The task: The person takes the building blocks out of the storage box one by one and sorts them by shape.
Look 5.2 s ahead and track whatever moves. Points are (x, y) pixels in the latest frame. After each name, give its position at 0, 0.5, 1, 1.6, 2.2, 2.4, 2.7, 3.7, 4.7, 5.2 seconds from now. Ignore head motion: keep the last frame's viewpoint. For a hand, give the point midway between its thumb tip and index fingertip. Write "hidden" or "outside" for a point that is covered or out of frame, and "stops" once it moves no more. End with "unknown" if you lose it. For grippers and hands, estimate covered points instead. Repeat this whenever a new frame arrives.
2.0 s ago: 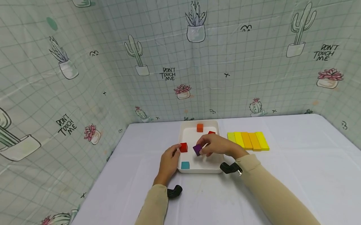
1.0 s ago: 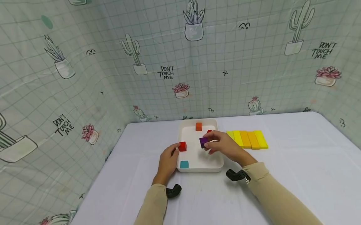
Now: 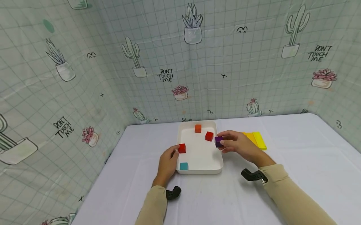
purple cube: (219, 142) (229, 141) (236, 144) (236, 150) (233, 154) stops
right hand: (220, 138) (230, 138) (237, 142) (237, 148) (233, 152) (233, 152) (233, 154) (234, 152) (235, 151) (236, 145)

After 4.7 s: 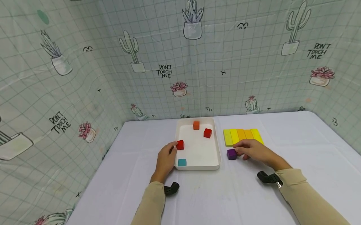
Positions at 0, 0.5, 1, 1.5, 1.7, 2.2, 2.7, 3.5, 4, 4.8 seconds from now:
teal cube: (182, 162) (182, 162) (182, 162) (182, 162) (182, 162) (182, 162) (182, 162) (182, 162) (185, 162) (192, 150)
right hand: (234, 148) (235, 142) (217, 136) (198, 140) (192, 144) (186, 153) (183, 158) (185, 161) (185, 161) (194, 147)

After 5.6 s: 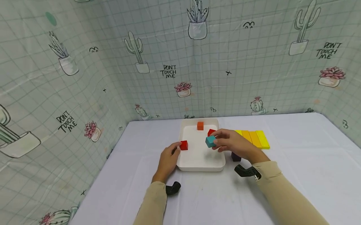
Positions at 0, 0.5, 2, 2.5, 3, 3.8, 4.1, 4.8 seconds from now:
teal cube: (210, 142) (227, 141) (246, 154) (245, 155) stops
right hand: (213, 139) (230, 139) (247, 150) stops

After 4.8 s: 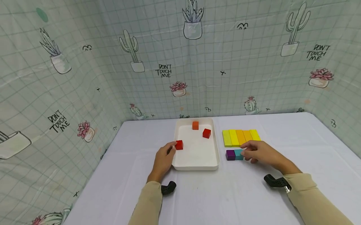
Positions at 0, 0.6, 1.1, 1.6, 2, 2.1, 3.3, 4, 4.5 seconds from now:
red cube: (207, 133) (207, 133) (207, 133) (207, 134) (205, 136) (205, 136) (202, 138) (200, 131) (207, 132)
right hand: (241, 150) (228, 131) (212, 125) (207, 126) (205, 129) (205, 130) (204, 137) (202, 131) (209, 131)

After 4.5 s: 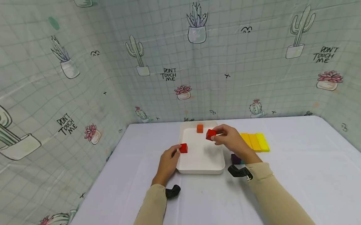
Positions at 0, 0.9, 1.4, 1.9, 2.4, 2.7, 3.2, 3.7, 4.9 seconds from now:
red cube: (211, 135) (235, 144) (248, 147) (258, 150) (258, 156) (256, 157) (254, 159) stops
right hand: (213, 134) (238, 142) (249, 143) (259, 146) (259, 152) (257, 154) (255, 156) stops

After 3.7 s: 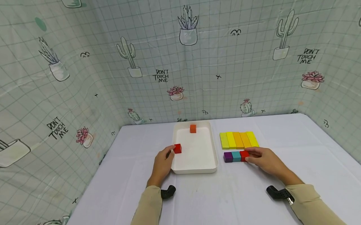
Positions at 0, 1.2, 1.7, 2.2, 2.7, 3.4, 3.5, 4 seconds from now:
right hand: (245, 154) (244, 154) (244, 154) (248, 144) (233, 137) (211, 135) (207, 134) (191, 138)

